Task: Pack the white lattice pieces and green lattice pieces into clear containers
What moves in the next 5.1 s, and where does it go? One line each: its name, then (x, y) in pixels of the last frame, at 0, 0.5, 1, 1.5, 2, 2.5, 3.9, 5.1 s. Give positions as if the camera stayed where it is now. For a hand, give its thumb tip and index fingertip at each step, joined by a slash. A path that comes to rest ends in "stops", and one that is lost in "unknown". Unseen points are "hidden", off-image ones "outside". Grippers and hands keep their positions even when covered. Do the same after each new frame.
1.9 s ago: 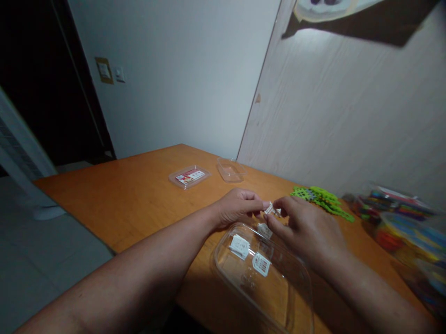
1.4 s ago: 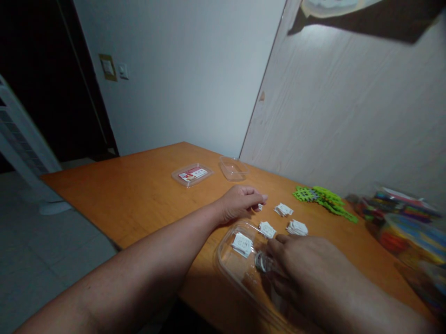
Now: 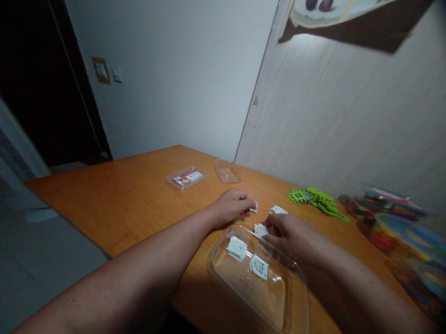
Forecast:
white lattice piece: (261, 230) (269, 256) (258, 268) (258, 263) (260, 267) stops
white lattice piece: hidden (260, 231) (260, 231) (260, 231) (260, 231) (260, 230) (263, 208) (259, 207)
right hand: (266, 237)/(269, 235) (280, 266)/(284, 268) (275, 277)/(278, 288) (268, 295)/(275, 312) (275, 225)/(269, 225) (265, 237)/(263, 232) (274, 206)/(270, 208) (260, 215)/(262, 207)

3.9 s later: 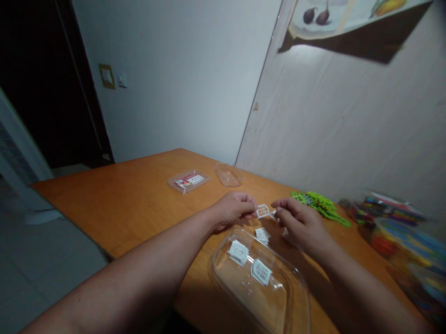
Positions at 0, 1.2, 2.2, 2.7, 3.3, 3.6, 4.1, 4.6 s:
white lattice piece: (264, 212) (260, 211) (260, 272) (259, 271) (258, 267) (263, 273) stops
left hand: (259, 210)/(256, 211) (265, 213)/(256, 212) (264, 204)/(260, 212) (265, 208)/(261, 213) (266, 210)/(259, 214) (257, 207)/(253, 211) (258, 212)/(253, 215) (261, 221)/(256, 219)
right hand: (275, 210)/(271, 211) (261, 219)/(263, 211) (260, 282)/(257, 275) (268, 277)/(260, 263) (270, 283)/(267, 274) (280, 237)/(274, 237) (266, 241)/(262, 239) (268, 240)/(265, 233)

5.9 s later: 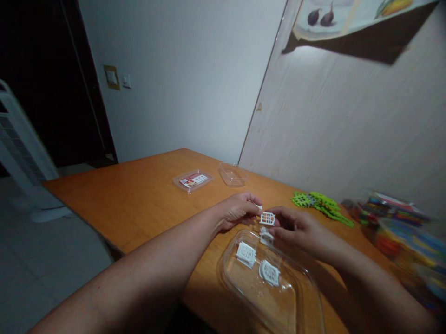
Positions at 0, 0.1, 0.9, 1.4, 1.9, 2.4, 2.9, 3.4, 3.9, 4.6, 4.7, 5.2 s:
white lattice piece: (268, 218) (267, 217) (263, 219) (265, 216) (268, 213) (274, 214) (273, 269) (266, 271) (268, 268) (270, 272) stops
left hand: (263, 214)/(260, 206) (264, 214)/(261, 205) (268, 220)/(268, 213) (263, 219)/(265, 212) (272, 216)/(264, 213) (277, 214)/(271, 221) (278, 214)/(270, 221) (279, 227)/(271, 231) (275, 234)/(271, 235) (257, 222)/(253, 225) (256, 223)/(254, 226) (261, 225)/(258, 227)
right hand: (270, 230)/(264, 223) (269, 225)/(264, 220) (266, 218)/(269, 221) (274, 221)/(268, 224) (271, 211)/(273, 219) (272, 218)/(274, 213) (283, 276)/(279, 271) (280, 287)/(285, 302) (280, 294)/(291, 316) (276, 243)/(274, 240) (272, 245)/(271, 240) (272, 238)/(276, 241)

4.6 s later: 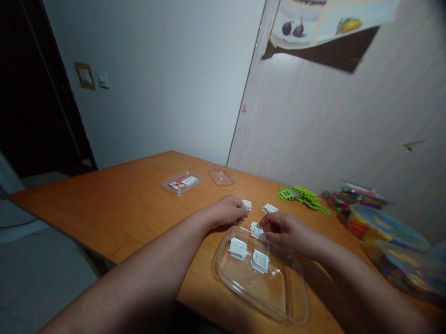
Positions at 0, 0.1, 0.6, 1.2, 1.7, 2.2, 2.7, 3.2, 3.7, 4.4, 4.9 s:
white lattice piece: (256, 228) (256, 228) (257, 228) (260, 219) (260, 215) (260, 222) (264, 247) (260, 260) stops
left hand: (247, 218)/(244, 221) (246, 219)/(244, 222) (251, 220)/(249, 222) (262, 217)/(258, 217) (261, 214)/(257, 210) (256, 221)/(258, 208) (256, 213)/(256, 208) (258, 217)/(257, 211) (250, 212)/(250, 210) (251, 215)/(249, 215) (258, 219)/(254, 214)
right hand: (265, 235)/(263, 233) (262, 238)/(261, 233) (262, 231)/(265, 234) (264, 215)/(271, 224) (264, 224)/(264, 226) (265, 230)/(260, 220) (273, 253)/(270, 248) (269, 267)/(271, 261) (276, 226)/(273, 225) (264, 234)/(264, 231) (259, 226)/(258, 222)

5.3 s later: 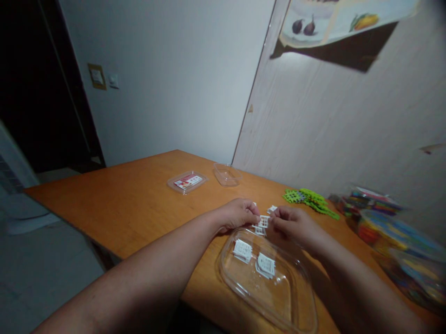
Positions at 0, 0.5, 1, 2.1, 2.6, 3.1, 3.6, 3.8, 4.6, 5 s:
white lattice piece: (263, 222) (263, 215) (263, 208) (261, 219) (270, 258) (266, 264) (263, 262) (267, 264) stops
left hand: (263, 223)/(258, 219) (266, 216)/(259, 213) (266, 210)/(261, 207) (262, 218)/(262, 206) (263, 208)/(260, 204) (263, 214)/(262, 210) (265, 221)/(264, 217) (263, 217)/(263, 214) (252, 223)/(254, 221) (257, 228)/(257, 226)
right hand: (270, 222)/(275, 226) (269, 214)/(269, 220) (264, 213)/(261, 205) (265, 226)/(260, 216) (279, 263)/(274, 255) (277, 273)/(282, 274) (267, 266)/(276, 272) (273, 255)/(283, 264) (264, 237)/(263, 233) (261, 227)/(265, 227)

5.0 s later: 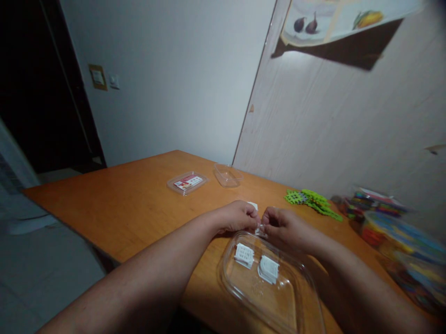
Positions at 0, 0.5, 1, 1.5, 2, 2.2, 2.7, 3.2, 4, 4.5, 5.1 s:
white lattice piece: (260, 228) (260, 213) (270, 254) (267, 266) (269, 268) (269, 268) (269, 268) (269, 268) (269, 268) hidden hidden
white lattice piece: hidden (262, 232) (262, 232) (262, 232) (262, 232) (262, 232) (261, 230) (261, 221) (270, 218) (267, 265) (269, 265)
left hand: (258, 230)/(258, 228) (260, 212)/(256, 211) (264, 205)/(257, 209) (264, 208)/(258, 212) (261, 209)/(256, 213) (260, 211)/(255, 215) (261, 217)/(255, 219) (262, 217)/(259, 216) (270, 210)/(262, 213) (267, 208)/(261, 213) (259, 212)/(256, 214)
right hand: (262, 229)/(267, 229) (261, 217)/(266, 214) (278, 263)/(278, 256) (277, 272)/(281, 275) (284, 232)/(279, 230) (269, 236)/(265, 229) (265, 235)/(266, 233) (266, 225)/(261, 219) (272, 225)/(274, 220) (279, 276)/(278, 268) (278, 231)/(275, 227)

